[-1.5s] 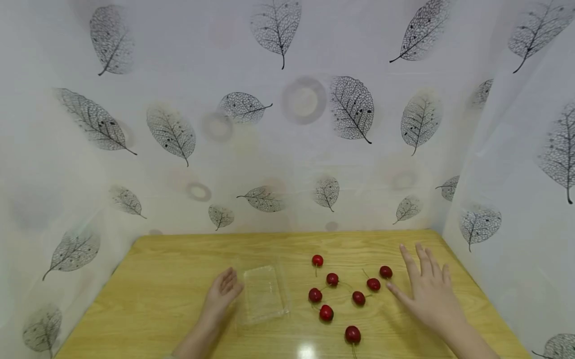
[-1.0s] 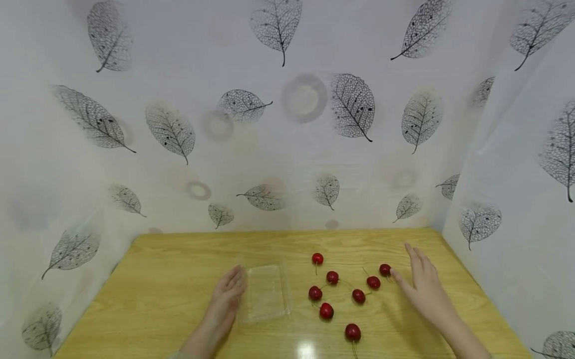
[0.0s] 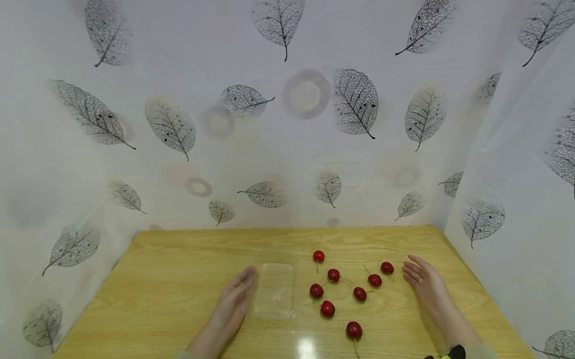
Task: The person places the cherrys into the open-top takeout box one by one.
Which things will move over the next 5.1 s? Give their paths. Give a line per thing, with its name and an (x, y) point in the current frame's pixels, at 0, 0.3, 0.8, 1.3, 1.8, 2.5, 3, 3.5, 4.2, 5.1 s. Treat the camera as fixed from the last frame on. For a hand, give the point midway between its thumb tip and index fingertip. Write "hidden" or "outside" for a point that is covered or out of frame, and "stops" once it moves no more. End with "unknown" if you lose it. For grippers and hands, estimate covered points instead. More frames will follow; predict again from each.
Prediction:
clear plastic takeout box: (274, 289) (274, 290) (277, 291) (280, 289) (284, 291) stops
left hand: (249, 277) (250, 280) (250, 283) (254, 286) (257, 290) (260, 285) (264, 285) (264, 287) (264, 284) (260, 283)
right hand: (413, 256) (406, 259) (400, 262) (398, 262) (399, 263) (398, 263) (398, 263) (398, 264) (390, 265) (389, 263)

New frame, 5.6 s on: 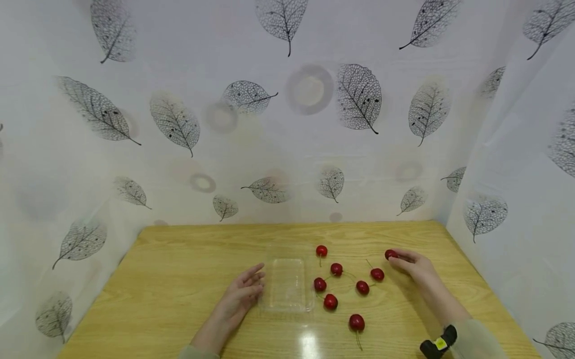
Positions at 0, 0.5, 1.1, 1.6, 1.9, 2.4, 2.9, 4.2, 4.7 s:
dark red cherry: (391, 255) (371, 250) (333, 251) (301, 256) (297, 262) (292, 274) (290, 281) (277, 282) (277, 282)
right hand: (391, 254) (371, 251) (331, 252) (300, 258) (295, 263) (290, 275) (288, 275) (326, 251) (360, 248)

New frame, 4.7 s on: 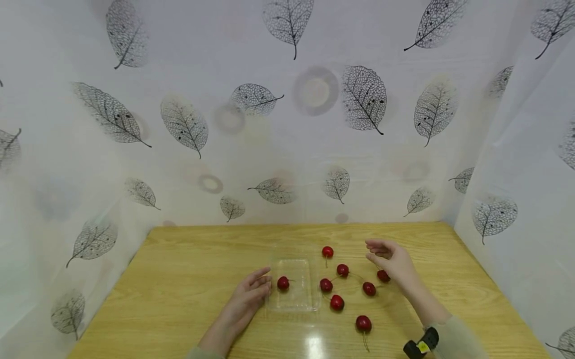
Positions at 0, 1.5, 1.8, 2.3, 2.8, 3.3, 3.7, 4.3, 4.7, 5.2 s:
dark red cherry: (383, 276) (383, 275) (383, 274) (384, 272) (377, 265) (349, 257) (325, 257) (302, 263) (299, 270) (297, 278)
right hand: (367, 249) (384, 270) (383, 272) (384, 271) (377, 263) (349, 255) (325, 256) (301, 262) (297, 269) (296, 278)

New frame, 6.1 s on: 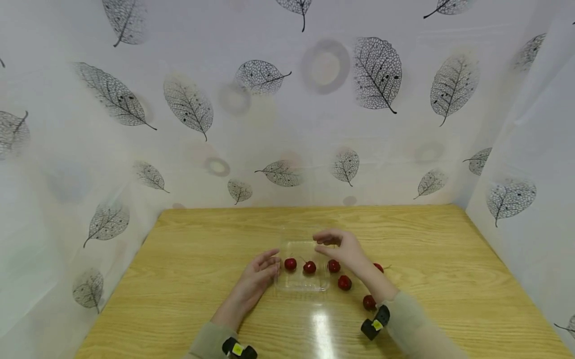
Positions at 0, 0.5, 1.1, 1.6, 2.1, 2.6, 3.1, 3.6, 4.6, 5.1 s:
dark red cherry: (379, 267) (379, 267) (379, 267) (379, 267) (379, 267) (377, 268) (376, 268) (375, 260) (342, 240) (319, 239)
right hand: (315, 243) (340, 234) (367, 235) (378, 247) (379, 259) (377, 266) (376, 268) (375, 262) (342, 240) (320, 240)

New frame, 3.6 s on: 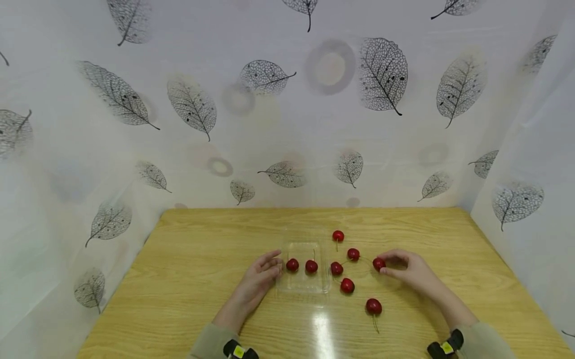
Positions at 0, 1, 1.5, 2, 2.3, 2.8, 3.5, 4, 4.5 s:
dark red cherry: (379, 263) (346, 242) (323, 241) (309, 252) (306, 260) (304, 270) (308, 279) stops
right hand: (379, 265) (346, 243) (323, 242) (308, 252) (305, 260) (303, 271) (302, 272) (311, 257) (326, 243)

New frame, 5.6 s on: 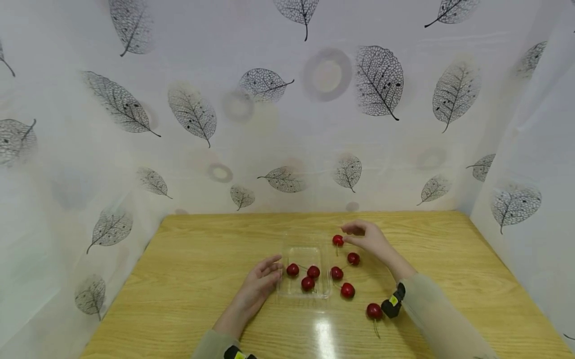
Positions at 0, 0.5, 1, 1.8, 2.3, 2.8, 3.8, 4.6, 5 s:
bright red cherry: (338, 240) (338, 240) (338, 240) (339, 240) (340, 241) (341, 238) (320, 236) (306, 249) (306, 252)
right hand: (342, 233) (342, 238) (340, 240) (340, 241) (341, 241) (341, 239) (321, 237) (307, 250) (306, 254)

